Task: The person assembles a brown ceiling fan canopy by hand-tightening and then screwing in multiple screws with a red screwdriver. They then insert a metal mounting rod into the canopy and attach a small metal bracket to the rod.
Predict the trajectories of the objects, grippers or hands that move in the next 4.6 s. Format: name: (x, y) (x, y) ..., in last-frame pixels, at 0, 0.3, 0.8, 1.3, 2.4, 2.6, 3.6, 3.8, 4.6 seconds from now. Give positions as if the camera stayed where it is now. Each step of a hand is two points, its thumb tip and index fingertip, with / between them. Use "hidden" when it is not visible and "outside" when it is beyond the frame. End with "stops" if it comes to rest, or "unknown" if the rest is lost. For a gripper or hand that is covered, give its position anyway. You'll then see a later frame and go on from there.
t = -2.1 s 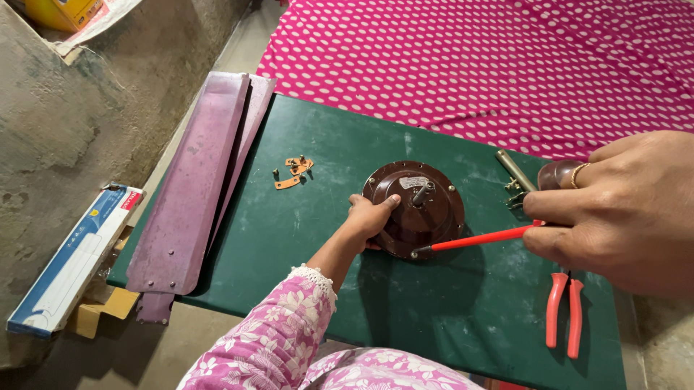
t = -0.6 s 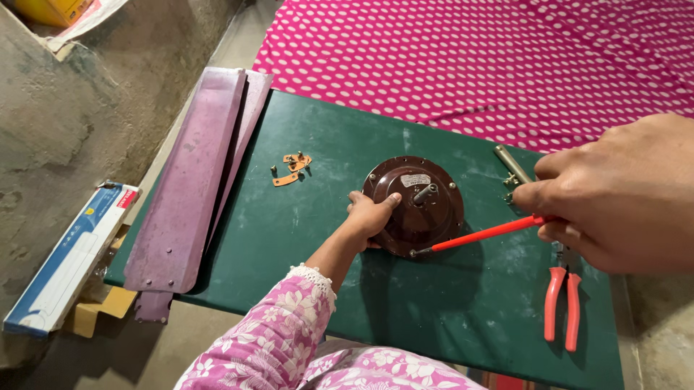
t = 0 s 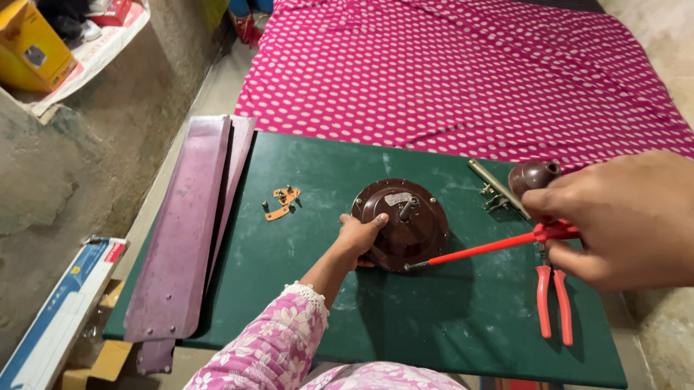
red screwdriver: (510, 243) (554, 252) (584, 239) (564, 208) (544, 213) (535, 210) (525, 202) (526, 198) (523, 207)
left hand: (387, 215)/(353, 218) (386, 218)/(358, 218) (384, 201)/(355, 182) (436, 241)/(383, 191) (424, 249)/(389, 186) (423, 249)/(389, 188) stops
right hand: (554, 249)/(535, 216) (623, 258)/(617, 231) (652, 254)/(640, 235) (619, 209)/(600, 197) (605, 217)/(572, 204) (594, 212)/(554, 203) (557, 201)/(556, 191) (569, 197)/(553, 187) (564, 206)/(553, 196)

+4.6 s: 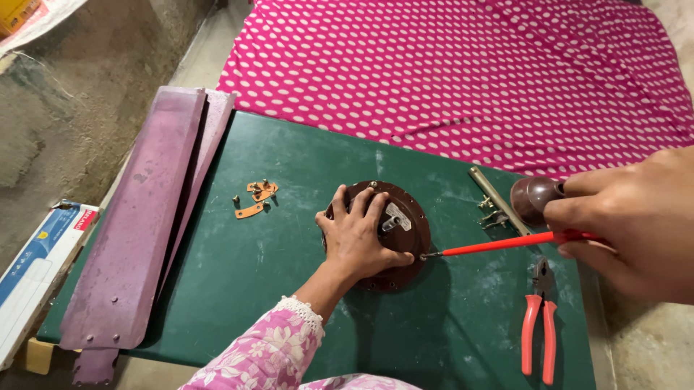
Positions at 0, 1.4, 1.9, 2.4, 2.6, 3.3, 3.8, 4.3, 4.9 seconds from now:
red screwdriver: (526, 241) (537, 236) (535, 239) (535, 240) (534, 241) (523, 233) (526, 229) (529, 231) (540, 233)
right hand: (573, 249)/(562, 234) (600, 256)/(579, 235) (598, 257)/(576, 235) (599, 258)/(578, 233) (599, 258)/(580, 236) (582, 246)/(560, 228) (577, 244)/(561, 220) (589, 250)/(565, 226) (581, 245)/(581, 215)

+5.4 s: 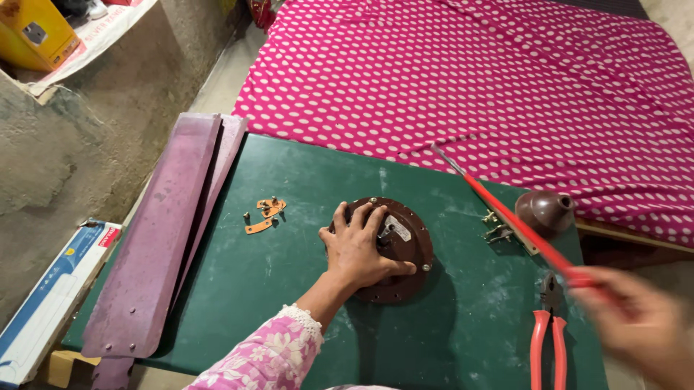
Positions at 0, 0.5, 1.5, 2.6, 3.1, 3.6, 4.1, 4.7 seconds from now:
red screwdriver: (531, 235) (454, 254) stops
small metal shackle bracket: (498, 233) (498, 233) (498, 233) (498, 233) (495, 234) (487, 247) (473, 250) (473, 250)
metal bolt with nut: (489, 217) (489, 217) (489, 217) (489, 217) (489, 217) (489, 217) (486, 216) (476, 224)
left hand: (410, 276)/(382, 209) (387, 271)/(345, 206) (354, 231)/(339, 226) (338, 238)/(332, 244) (337, 242)/(331, 246) stops
right hand: (574, 290)/(572, 279) (464, 291)/(471, 281) (424, 246)/(420, 230) (508, 237)/(504, 222) (489, 248)/(494, 225) (485, 261)/(478, 235) (485, 216)/(478, 204) (469, 226)/(464, 220)

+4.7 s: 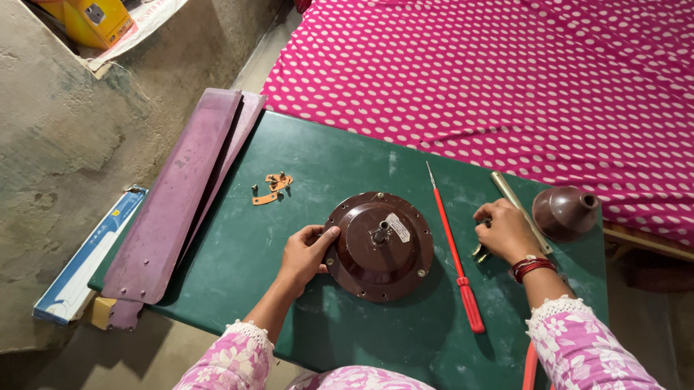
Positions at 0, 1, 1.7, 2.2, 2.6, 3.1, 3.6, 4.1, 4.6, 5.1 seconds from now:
metal mounting rod: (519, 210) (519, 210) (519, 210) (519, 210) (519, 210) (519, 210) (509, 208) (499, 202) (385, 242) (306, 228)
small metal shackle bracket: (480, 251) (481, 244) (474, 244) (470, 248) (450, 224) (475, 239) stops
metal bolt with nut: (485, 222) hidden hidden hidden hidden hidden (507, 253) (507, 253) (507, 253) hidden
left hand: (335, 228)/(333, 231) (335, 230)/(334, 234) (335, 232)/(335, 236) (336, 233)/(336, 237) (337, 236)/(338, 239) (337, 237)/(338, 240) (336, 237)/(337, 239) (336, 237)/(339, 239) (387, 237)/(390, 209) (392, 255)/(393, 235)
right hand: (482, 225)/(478, 218) (484, 239)/(490, 235) (496, 253)/(493, 239) (475, 256)/(465, 232) (456, 236)/(457, 221) (472, 243)/(483, 235) (520, 239)/(520, 225) (515, 228)/(523, 219) (461, 265)/(443, 257) (473, 255)/(459, 242)

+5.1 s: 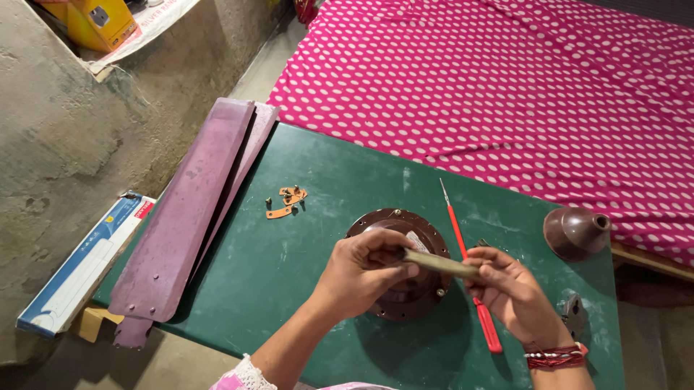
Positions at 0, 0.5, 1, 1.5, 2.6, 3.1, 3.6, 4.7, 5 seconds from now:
metal mounting rod: (441, 264) (439, 263) (497, 229) (491, 221) (474, 231) (466, 228) (429, 218) (413, 234) (409, 234)
left hand: (414, 270)/(413, 250) (379, 286)/(378, 266) (416, 275)/(408, 251) (403, 253)/(402, 241) (407, 252)/(407, 232) (404, 252)/(409, 233) (401, 254)/(406, 236) (400, 260)/(403, 238) (400, 262)/(403, 240)
right hand: (485, 269)/(470, 255) (486, 271)/(476, 246) (457, 250)/(451, 221) (457, 236)/(453, 215) (437, 250)/(435, 238) (432, 248)/(429, 231) (415, 245)/(412, 224) (537, 248)/(534, 239) (528, 274)/(525, 266)

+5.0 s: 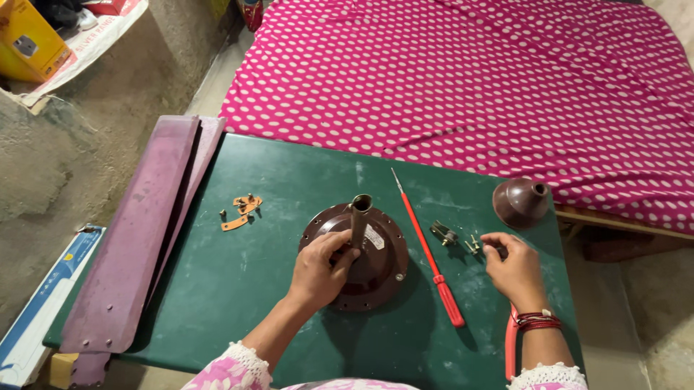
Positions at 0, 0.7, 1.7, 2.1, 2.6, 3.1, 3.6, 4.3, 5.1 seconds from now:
metal mounting rod: (359, 224) (361, 227) (363, 224) (361, 223) (364, 223) (364, 221) (372, 217) stops
metal bolt with nut: (475, 244) (475, 244) (475, 244) (475, 244) (473, 241) (449, 242) (369, 291) (365, 283) (371, 262)
left hand: (356, 253)/(357, 231) (358, 253)/(356, 232) (359, 251)/(356, 234) (357, 252)/(355, 229) (355, 252)/(354, 230) (352, 255)/(352, 226) (365, 293)/(368, 279) (361, 269)/(365, 274) (366, 259)/(367, 258)
right hand: (485, 247)/(483, 239) (503, 209)/(555, 183) (504, 210)/(551, 189) (482, 225)/(480, 218) (472, 238)/(476, 235) (458, 245)/(450, 238) (380, 287)/(370, 280) (374, 286)/(370, 278) (379, 262)/(372, 256)

